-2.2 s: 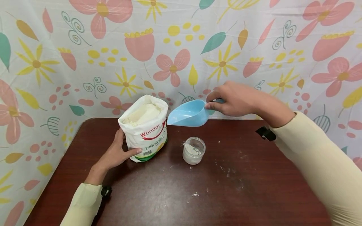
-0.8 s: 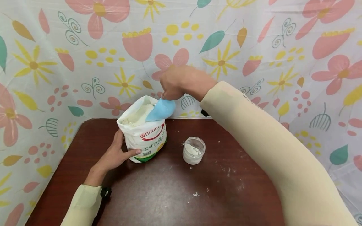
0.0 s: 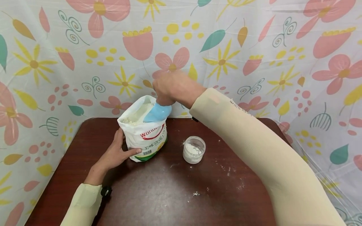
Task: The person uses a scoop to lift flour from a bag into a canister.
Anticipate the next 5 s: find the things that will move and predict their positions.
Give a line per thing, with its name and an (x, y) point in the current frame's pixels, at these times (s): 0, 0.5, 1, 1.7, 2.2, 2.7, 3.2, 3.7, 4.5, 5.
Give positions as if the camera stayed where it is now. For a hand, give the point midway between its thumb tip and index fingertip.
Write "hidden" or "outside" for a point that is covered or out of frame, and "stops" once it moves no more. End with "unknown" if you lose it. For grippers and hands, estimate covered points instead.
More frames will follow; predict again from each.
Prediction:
light blue plastic scoop: (159, 112) (155, 115) (152, 115) (149, 114) (149, 114) (150, 114) (153, 112) (158, 111) (164, 109) (171, 109)
right hand: (166, 97) (166, 101) (164, 105) (163, 106) (161, 105) (161, 104) (166, 104) (177, 106) (186, 107) (194, 108)

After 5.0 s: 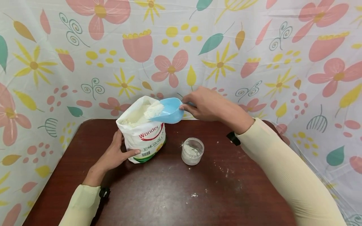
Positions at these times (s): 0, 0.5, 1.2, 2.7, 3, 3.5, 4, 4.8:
light blue plastic scoop: (170, 110) (181, 116) (200, 130) (215, 144) (214, 143) (213, 142) stops
right hand: (192, 110) (206, 118) (228, 137) (235, 147) stops

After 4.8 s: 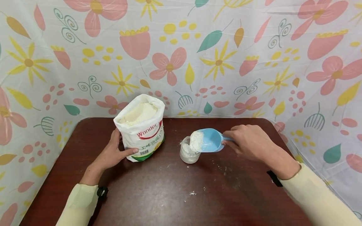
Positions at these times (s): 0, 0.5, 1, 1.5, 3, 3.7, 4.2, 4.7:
light blue plastic scoop: (210, 140) (208, 139) (206, 139) (204, 140) (197, 140) (197, 140) (198, 140) (202, 139)
right hand: (232, 144) (231, 143) (228, 142) (224, 142) (220, 134) (223, 133) (222, 134) (224, 139)

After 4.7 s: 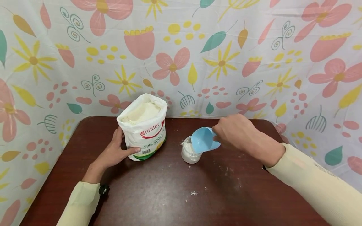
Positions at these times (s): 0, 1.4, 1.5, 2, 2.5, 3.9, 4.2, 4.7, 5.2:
light blue plastic scoop: (204, 139) (192, 116) (189, 114) (175, 108) (166, 106) (157, 114) (156, 115) (154, 116) (152, 116)
right hand: (226, 139) (219, 112) (216, 110) (201, 102) (182, 98) (167, 100) (165, 100) (164, 102) (163, 103)

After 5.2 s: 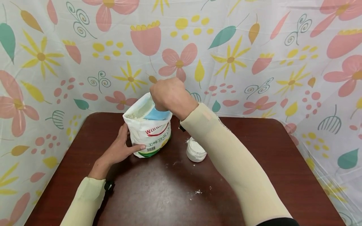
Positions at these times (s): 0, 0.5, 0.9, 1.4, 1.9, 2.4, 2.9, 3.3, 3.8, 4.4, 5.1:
light blue plastic scoop: (158, 114) (155, 114) (153, 113) (154, 112) (155, 111) (160, 109) (163, 108) (166, 108) (168, 108) (173, 108) (189, 111)
right hand: (169, 101) (167, 102) (168, 103) (168, 106) (170, 107) (174, 102) (184, 106) (190, 107) (193, 109) (199, 110) (215, 117)

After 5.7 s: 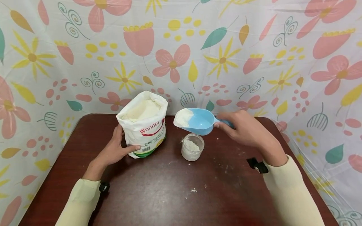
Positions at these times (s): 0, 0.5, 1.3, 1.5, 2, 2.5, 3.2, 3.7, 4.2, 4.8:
light blue plastic scoop: (200, 121) (210, 132) (214, 140) (214, 140) (213, 139) (210, 140) (207, 139) (204, 138) (202, 139) (201, 136)
right hand: (223, 128) (231, 139) (235, 145) (237, 145) (234, 141) (229, 138) (223, 135) (216, 132) (212, 127) (211, 121)

